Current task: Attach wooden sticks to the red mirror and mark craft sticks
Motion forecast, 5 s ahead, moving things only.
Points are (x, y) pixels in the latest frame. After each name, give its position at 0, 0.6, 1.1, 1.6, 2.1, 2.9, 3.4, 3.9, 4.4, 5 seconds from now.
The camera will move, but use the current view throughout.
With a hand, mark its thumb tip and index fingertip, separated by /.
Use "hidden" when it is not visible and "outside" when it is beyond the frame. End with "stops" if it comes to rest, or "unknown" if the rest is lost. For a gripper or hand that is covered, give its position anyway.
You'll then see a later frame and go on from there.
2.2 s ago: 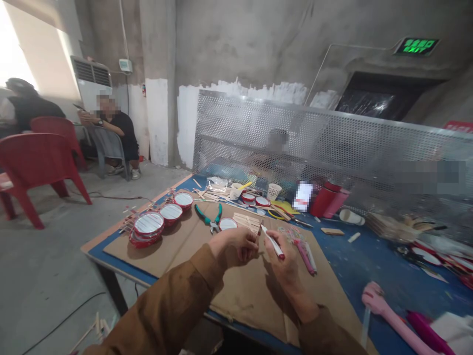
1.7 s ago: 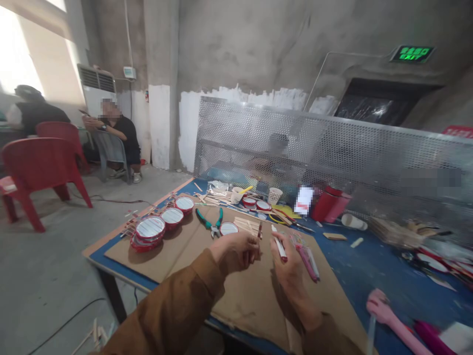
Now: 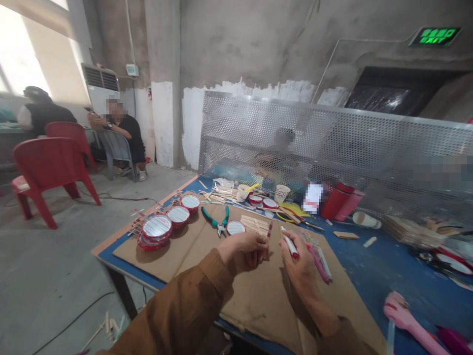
white and red marker: (290, 245) (278, 246) (272, 245) (271, 241) (271, 240) (271, 240) (275, 242) (278, 238) (283, 238) (286, 239)
left hand: (272, 251)/(265, 257) (274, 251)/(267, 256) (270, 247)/(268, 256) (274, 247)/(267, 249) (268, 246)/(265, 246) (270, 246)/(265, 249) (265, 245)/(262, 249) unknown
right hand: (283, 240)/(281, 232) (281, 248)/(270, 239) (282, 248)/(276, 248) (267, 246)/(270, 254) (265, 249)/(264, 255) (265, 248)/(265, 256) (262, 254)/(262, 257) (274, 249)/(272, 253) (283, 250)/(279, 252) (282, 252)/(280, 253)

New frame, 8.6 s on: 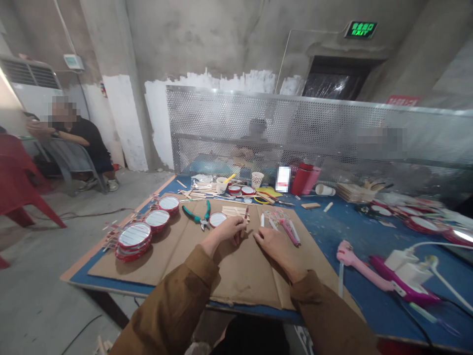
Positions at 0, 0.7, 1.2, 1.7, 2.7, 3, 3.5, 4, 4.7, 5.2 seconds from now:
right hand: (256, 233)/(260, 239) (256, 233)/(260, 238) (256, 233)/(260, 238) (254, 233)/(257, 236) (237, 241)/(249, 242) (238, 237)/(247, 237) (241, 235)/(247, 238) (258, 219)/(261, 222) (261, 223)/(265, 224) (259, 218)/(262, 220)

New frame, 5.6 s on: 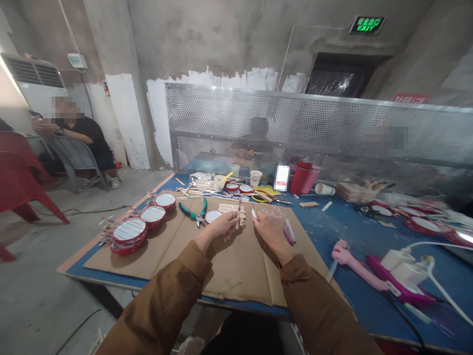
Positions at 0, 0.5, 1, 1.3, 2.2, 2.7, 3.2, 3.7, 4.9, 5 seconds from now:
wooden craft stick with red marks: (239, 212) (240, 212) (244, 214) (248, 219) (245, 215) (239, 210) (236, 210) (240, 209) (243, 245) (243, 242)
left hand: (242, 218)/(237, 225) (243, 219)/(239, 226) (245, 226)/(239, 231) (247, 232)/(241, 238) (247, 229)/(240, 234) (241, 219)/(239, 225) (235, 212)/(234, 220) (242, 216)/(236, 225) (246, 220)/(237, 235) (248, 219)/(237, 237)
right hand: (255, 216)/(257, 219) (255, 216)/(257, 219) (255, 217)/(257, 219) (243, 224)/(244, 227) (248, 218)/(249, 220) (244, 217)/(244, 223) (241, 218)/(241, 224) (241, 216)/(239, 223) (246, 239)/(252, 250) (255, 237)/(260, 248)

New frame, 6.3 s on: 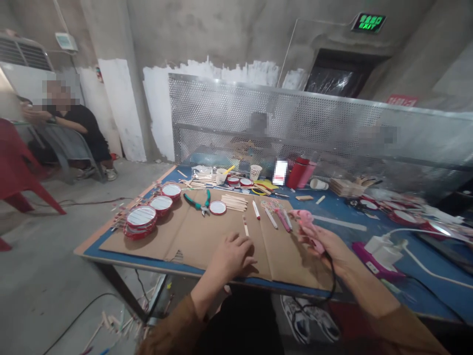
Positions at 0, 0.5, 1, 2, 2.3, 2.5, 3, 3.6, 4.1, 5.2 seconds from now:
pink hot glue gun: (308, 228) (271, 233) (262, 234) (259, 232) (260, 232) (260, 233) (261, 234) (261, 236) (261, 238) (264, 241)
right hand: (299, 229)/(300, 227) (267, 232)/(266, 239) (261, 234)/(259, 243) (258, 232)/(258, 241) (259, 233)/(258, 240) (259, 233)/(259, 241) (258, 234)/(259, 243) (260, 236)/(260, 245) stops

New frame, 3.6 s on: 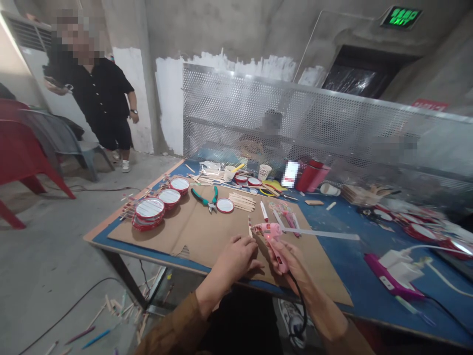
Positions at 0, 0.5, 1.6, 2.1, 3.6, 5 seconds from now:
pink hot glue gun: (273, 240) (273, 241) (274, 244) (274, 246) (278, 255) (274, 241)
left hand: (263, 269)/(257, 254) (261, 266)/(256, 253) (255, 263)/(251, 251) stops
right hand: (269, 239)/(267, 248) (269, 240)/(270, 253) (270, 242)/(268, 251) (272, 245)/(270, 256) (274, 256)/(273, 266) (272, 241)/(269, 249)

